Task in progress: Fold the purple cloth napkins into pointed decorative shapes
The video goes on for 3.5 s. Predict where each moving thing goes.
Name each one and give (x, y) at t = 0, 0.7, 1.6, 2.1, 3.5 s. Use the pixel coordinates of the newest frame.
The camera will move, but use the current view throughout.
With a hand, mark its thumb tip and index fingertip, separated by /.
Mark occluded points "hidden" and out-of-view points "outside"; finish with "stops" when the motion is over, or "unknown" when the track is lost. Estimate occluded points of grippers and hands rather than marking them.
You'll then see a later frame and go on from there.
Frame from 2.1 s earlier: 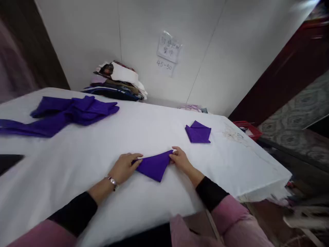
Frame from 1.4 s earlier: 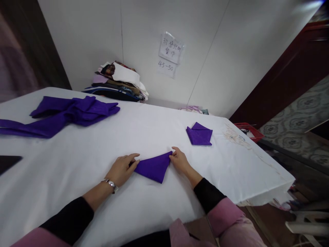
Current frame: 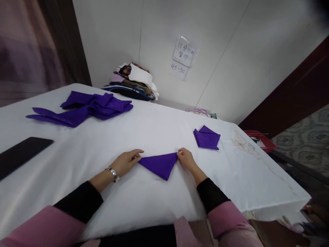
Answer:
left hand: (141, 157)/(144, 153) (133, 156)/(138, 153) (134, 155)/(138, 153) (153, 166)/(154, 158) (161, 182)/(163, 164)
right hand: (178, 154)/(177, 153) (178, 151)/(176, 156) (175, 156)/(175, 160) (175, 156)/(175, 160) (163, 167)/(163, 154)

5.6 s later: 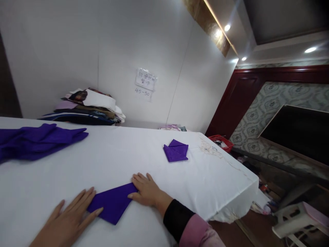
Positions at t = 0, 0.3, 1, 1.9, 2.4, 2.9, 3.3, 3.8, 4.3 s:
purple napkin folded into a triangle: (113, 202) (111, 203) (115, 204) (120, 201) (123, 198) (123, 197) (116, 198) (121, 201) (120, 201)
left hand: (91, 212)/(98, 197) (71, 215)/(75, 202) (96, 213)/(91, 196) (125, 207)/(123, 188) (127, 208)/(126, 189) (126, 209)/(126, 189) (124, 209)/(125, 189) (121, 190)/(123, 184) (119, 187)/(122, 188)
right hand: (128, 198)/(131, 178) (128, 198)/(131, 179) (131, 197)/(132, 181) (131, 197)/(132, 180) (148, 177)/(150, 166) (128, 207)/(127, 187) (139, 189)/(139, 173) (142, 182)/(139, 175) (141, 183)/(140, 182)

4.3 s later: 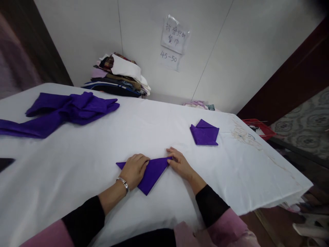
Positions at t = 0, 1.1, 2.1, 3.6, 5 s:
purple napkin folded into a triangle: (150, 173) (147, 175) (142, 141) (132, 161) (135, 162)
left hand: (148, 161)/(151, 161) (148, 162)/(146, 163) (136, 144)/(132, 144) (148, 173)/(148, 156) (123, 167)/(116, 152)
right hand: (168, 161)/(167, 159) (167, 162)/(166, 160) (164, 144)/(158, 141) (139, 188)/(137, 166) unknown

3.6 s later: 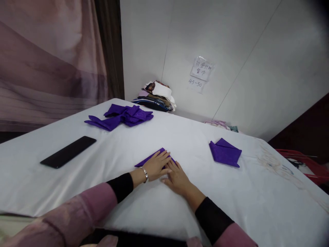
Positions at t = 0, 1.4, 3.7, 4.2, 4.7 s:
purple napkin folded into a triangle: (159, 158) (160, 160) (163, 160) (164, 164) (169, 170)
left hand: (170, 171)/(171, 158) (153, 161)/(148, 150) unknown

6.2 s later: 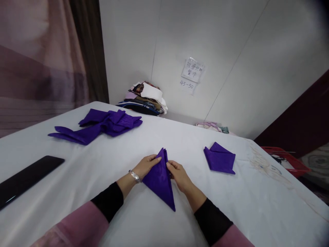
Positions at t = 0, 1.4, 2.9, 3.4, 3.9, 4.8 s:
purple napkin folded into a triangle: (161, 180) (163, 181) (163, 163) (173, 171) (178, 176) (176, 171)
right hand: (167, 164)/(163, 164) (167, 157)/(164, 156) (183, 163)/(182, 147) (188, 152)/(190, 147) (185, 152)/(186, 146) (189, 172)/(182, 169)

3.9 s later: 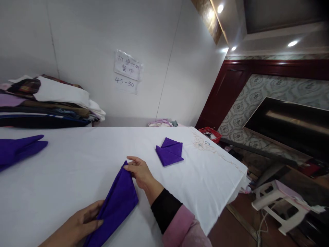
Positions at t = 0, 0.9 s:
purple napkin folded into a triangle: (117, 203) (110, 200)
right hand: (123, 168)/(126, 158) (129, 191)/(120, 192)

